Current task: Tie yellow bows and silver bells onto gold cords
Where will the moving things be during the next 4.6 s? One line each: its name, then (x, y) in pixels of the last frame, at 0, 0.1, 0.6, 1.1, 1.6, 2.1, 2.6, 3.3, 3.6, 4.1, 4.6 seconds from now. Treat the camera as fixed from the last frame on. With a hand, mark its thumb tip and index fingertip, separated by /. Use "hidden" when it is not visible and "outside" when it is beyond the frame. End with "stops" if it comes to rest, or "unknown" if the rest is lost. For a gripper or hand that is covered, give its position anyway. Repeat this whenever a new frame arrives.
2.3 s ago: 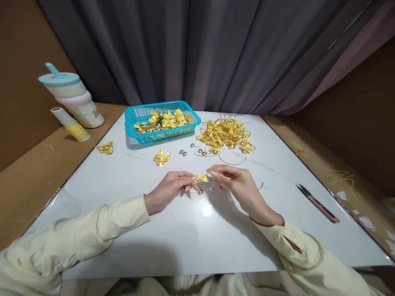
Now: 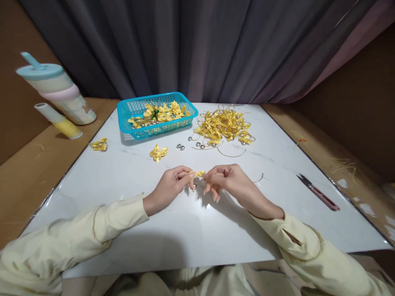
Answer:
yellow bow with silver bell on gold cord: (199, 175) (199, 175) (199, 175) (200, 176) (200, 176) (199, 177) (198, 176) (196, 175) (197, 175) (201, 174) (210, 188)
left hand: (197, 173)/(197, 179) (197, 173)/(196, 179) (197, 173)/(196, 180) (198, 174)/(197, 180) (197, 174)/(196, 180) (198, 175)/(198, 182) (195, 175)/(197, 179) (195, 174)/(196, 179) (195, 174)/(196, 179) (197, 173)/(197, 178) (203, 185)/(203, 191)
right hand: (203, 176)/(207, 187) (202, 172)/(209, 186) (204, 175)/(211, 189) (206, 176)/(210, 189) (206, 175)/(210, 191) (204, 174)/(207, 184) (202, 178)/(205, 187) (201, 173)/(204, 184) (198, 170)/(203, 181) (198, 179)/(190, 178) (211, 171)/(201, 172)

